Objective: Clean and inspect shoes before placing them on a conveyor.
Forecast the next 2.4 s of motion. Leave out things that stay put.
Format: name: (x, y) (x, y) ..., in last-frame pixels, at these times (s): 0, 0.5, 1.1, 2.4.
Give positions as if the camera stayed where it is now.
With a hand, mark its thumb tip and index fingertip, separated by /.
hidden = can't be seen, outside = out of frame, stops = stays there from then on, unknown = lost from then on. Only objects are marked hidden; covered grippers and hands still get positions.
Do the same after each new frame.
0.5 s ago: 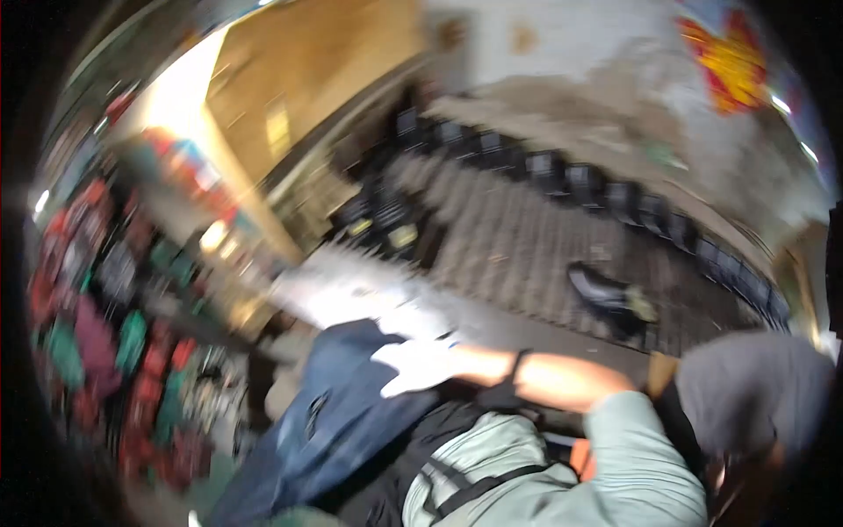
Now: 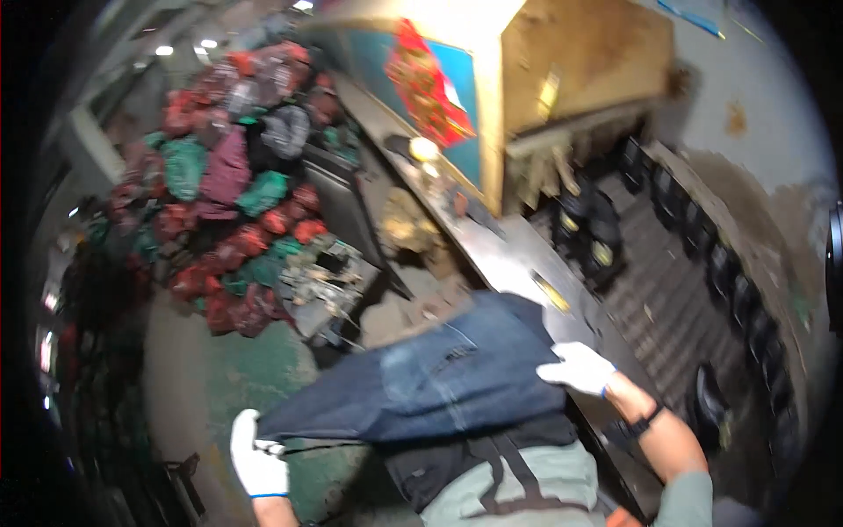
blue denim apron: (435, 379) (430, 382) (411, 358) (379, 339)
left hand: (244, 418)/(249, 414) (256, 425)/(262, 420) (217, 413)/(222, 406) (205, 395)/(207, 386)
right hand: (540, 375)/(556, 349) (541, 339)/(532, 347) (537, 226)/(545, 242) (534, 207)/(543, 212)

